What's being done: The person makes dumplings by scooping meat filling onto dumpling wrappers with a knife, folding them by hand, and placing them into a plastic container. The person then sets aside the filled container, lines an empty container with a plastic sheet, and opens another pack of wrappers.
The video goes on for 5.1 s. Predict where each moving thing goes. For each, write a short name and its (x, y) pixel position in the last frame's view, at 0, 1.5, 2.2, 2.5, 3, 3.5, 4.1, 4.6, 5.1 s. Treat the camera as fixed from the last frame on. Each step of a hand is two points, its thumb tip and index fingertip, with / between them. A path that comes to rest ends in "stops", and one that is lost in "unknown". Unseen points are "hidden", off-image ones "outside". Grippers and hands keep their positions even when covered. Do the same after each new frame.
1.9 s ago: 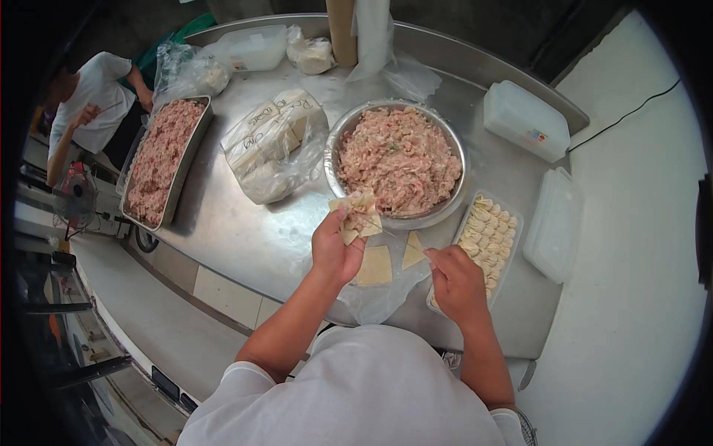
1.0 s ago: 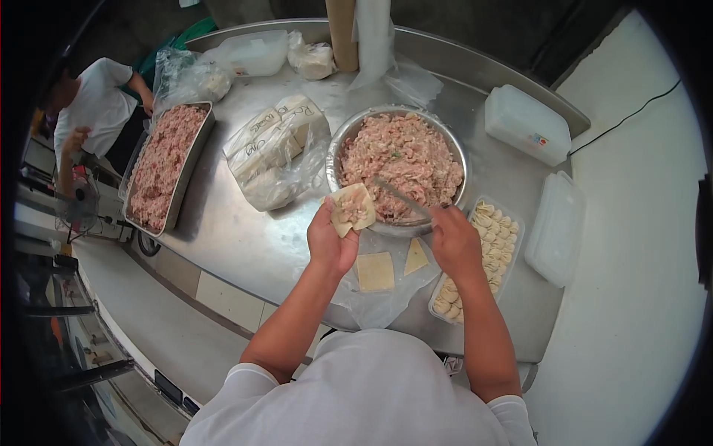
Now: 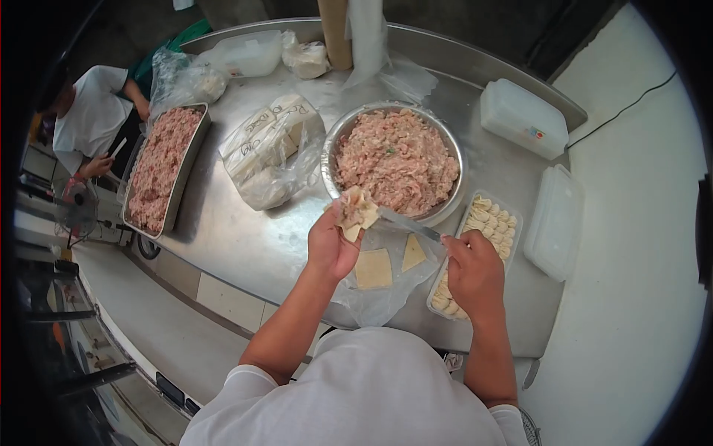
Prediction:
metal table knife: (417, 227) (447, 276) (444, 266) (451, 263) (428, 213) (453, 227) stops
clear plastic lid: (555, 222) (555, 222) (555, 222) (555, 222) (555, 222) (555, 223) (564, 223) (561, 226) (482, 258)
dumpling wrapper with filling: (356, 212) (405, 251) (401, 273) (362, 265) (365, 275) (371, 269) stops
left hand: (335, 199)/(356, 189) (411, 258)/(414, 244) (411, 277)/(413, 258) (375, 268)/(373, 256) (372, 276)/(377, 268) (444, 280)/(447, 258) (445, 279)/(448, 258) (451, 277)/(450, 257) (461, 274)/(456, 247)
right hand: (452, 251)/(442, 237) (480, 300)/(478, 290) (418, 274)/(416, 269) (441, 263)/(446, 241) (440, 236)/(444, 225) (570, 264)/(577, 262) (567, 261)/(569, 261) (577, 274)/(578, 272) (491, 318)/(503, 305)

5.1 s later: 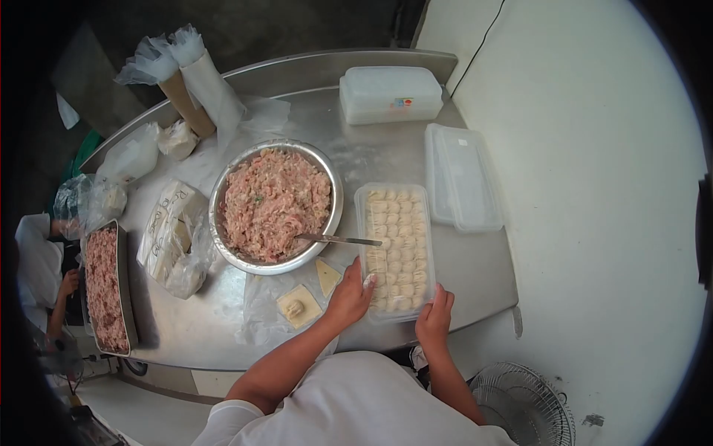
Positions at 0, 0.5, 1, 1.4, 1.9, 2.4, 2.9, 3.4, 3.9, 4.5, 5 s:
plastic container filled with dumplings: (396, 251) (394, 239) (388, 229) (391, 224) (392, 228) (399, 208) (399, 164) (392, 135) stops
clear plastic lid: (396, 249) (395, 237) (390, 229) (392, 226) (393, 228) (399, 207) (399, 162) (392, 132) stops
stack of clear plastic containers: (390, 95) (390, 95) (390, 95) (390, 95) (390, 95) (390, 95) (390, 95) (390, 95) (389, 91) (382, 86) (314, 97)
left hand: (375, 276)/(361, 253) (374, 260)/(357, 239) (375, 263)/(358, 232) (375, 265)/(355, 232) (374, 260)/(356, 229) (379, 231)/(363, 202) (391, 277)/(389, 252) (348, 91)/(348, 92) (364, 77)/(343, 85) (358, 81)/(330, 80) (279, 86)/(259, 104)
right hand: (432, 300)/(439, 282) (426, 282)/(438, 262) (388, 183)/(400, 161) (370, 165)/(386, 168) (399, 206)/(404, 182) (415, 212)/(420, 190) (424, 164)/(426, 148) (428, 117)/(436, 107) (433, 83)/(437, 94) (418, 81)/(432, 87) (347, 85)/(363, 86)

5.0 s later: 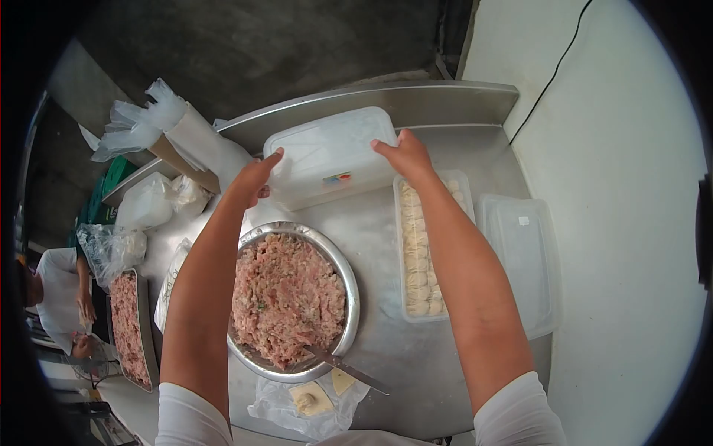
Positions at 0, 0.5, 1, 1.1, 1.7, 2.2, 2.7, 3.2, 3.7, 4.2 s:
stack of clear plastic containers: (331, 158) (315, 171) stops
empty clear plastic container: (330, 147) (318, 126) (500, 366) (471, 410) (437, 354) (469, 351) (425, 383) (411, 429) stops
thin clear plastic sheet: hidden hidden hidden hidden (90, 165) (109, 141) hidden (449, 405) (432, 419) (434, 432)
left hand: (283, 147)/(268, 162) (238, 138)/(244, 146) (398, 387)/(401, 358) (367, 389)/(373, 363) (209, 223)/(204, 206) (106, 128)/(105, 121) (136, 358)/(114, 356) outside (449, 408)/(454, 378) (441, 402)/(464, 382)
right hand: (372, 142)/(397, 138) (385, 129)/(405, 115) (536, 420)/(553, 389) outside/(517, 423) (457, 392)/(465, 380) (480, 406)/(504, 394) (439, 425)/(437, 417) (468, 400)/(472, 389) (427, 427)/(442, 430) (450, 404)/(452, 400)

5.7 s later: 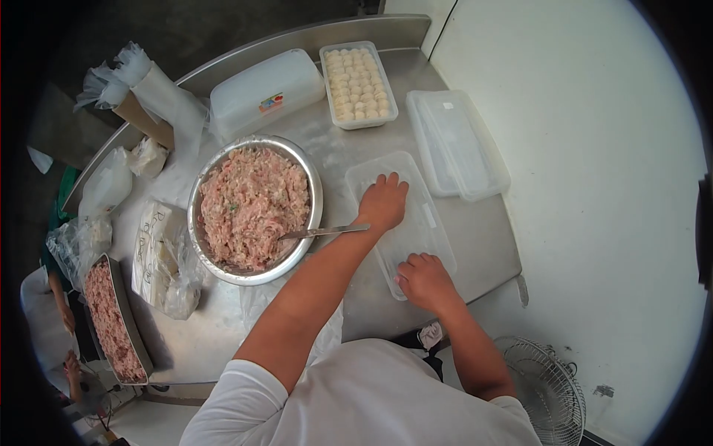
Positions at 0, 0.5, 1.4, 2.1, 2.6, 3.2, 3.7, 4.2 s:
empty clear plastic container: (401, 226) (393, 232) (389, 232) (390, 231) (390, 230) (380, 222) stops
thin clear plastic sheet: (403, 230) (394, 242) (391, 241) (392, 242) (393, 243) (349, 225) stops
dumpling wrapper with filling: hidden hidden hidden hidden hidden (281, 322) (290, 315) (397, 274)
left hand: (400, 203)/(399, 187) (405, 211)/(409, 189) (401, 199)/(398, 178) (402, 198)/(401, 178) (404, 205)/(401, 177) (284, 320)/(282, 311) (293, 320)/(283, 306) (396, 275)/(394, 267)
right hand: (397, 275)/(403, 273) (365, 300)/(372, 289) (372, 299)/(372, 275) (378, 308)/(374, 285) (377, 305)/(370, 278) (340, 269)/(335, 259) (332, 251)/(316, 235) (447, 262)/(448, 257)

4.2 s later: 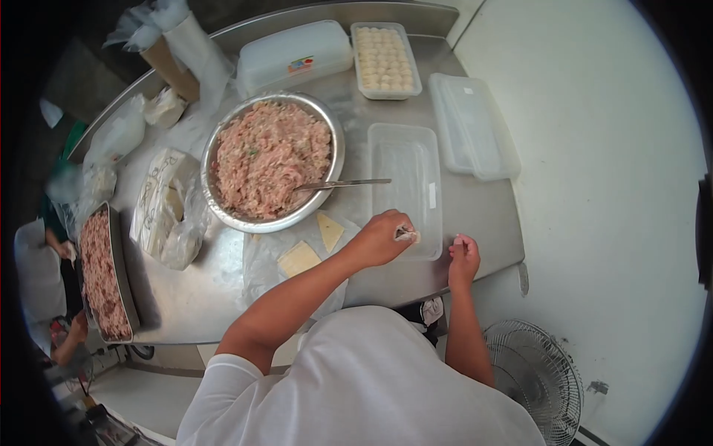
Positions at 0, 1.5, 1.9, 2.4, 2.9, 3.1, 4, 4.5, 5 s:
metal table knife: (343, 183) (326, 186) (327, 161) (330, 182) (297, 224) (305, 230) (327, 234) (413, 210) (453, 225)
dumpling wrapper with filling: (299, 260) (298, 259) (299, 261) (292, 267) (249, 250) (247, 242) (273, 249) (368, 251) (407, 242)
left hand: (410, 236)/(408, 228) (312, 276)/(309, 265) (309, 274)/(310, 268) (291, 259)/(289, 254) (228, 242)/(247, 223) (229, 234)/(245, 217) (294, 247)/(284, 240) (375, 239)/(373, 220) (399, 243)/(411, 236)
right hand: (456, 236)/(457, 232) (348, 193)/(338, 181) (361, 167)/(343, 157) (348, 174)/(344, 176) (322, 229)/(310, 223) (334, 233)/(320, 227) (374, 240)/(363, 230) (379, 241)/(376, 239) (434, 245)/(439, 240)

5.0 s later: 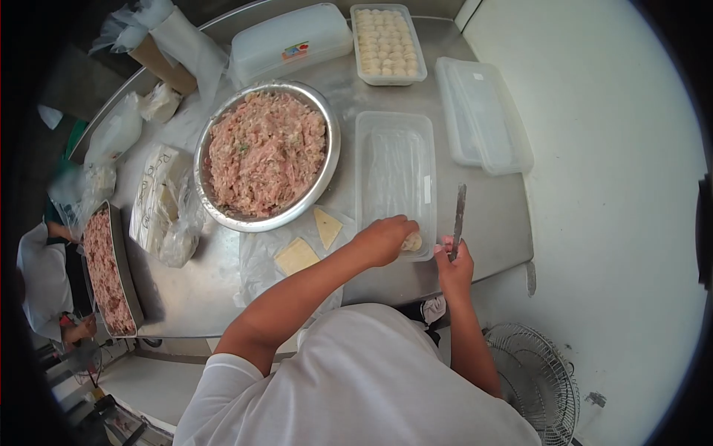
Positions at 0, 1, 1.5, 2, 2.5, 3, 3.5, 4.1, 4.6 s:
metal table knife: (459, 221) (336, 184) (304, 196) (304, 183) (278, 236) (285, 239) (311, 262) (436, 228) (449, 216)
dumpling wrapper with filling: (296, 258) (308, 267) (288, 258) (293, 261) (253, 251) (250, 242) (284, 258) (384, 261) (396, 241)
left hand: (400, 242)/(412, 234) (313, 266)/(310, 254) (310, 266)/(306, 258) (293, 256)/(294, 252) (224, 249)/(241, 229) (227, 238)/(240, 221) (294, 255)/(286, 244) (393, 256)/(398, 241) (389, 242)/(394, 236)
right hand: (437, 244)/(443, 238) (380, 196)/(364, 181) (339, 189)/(323, 184) (326, 170)/(326, 168) (313, 234)/(301, 227) (326, 242)/(309, 236) (361, 262)/(350, 256) (394, 253)/(389, 245) (432, 241)/(438, 234)

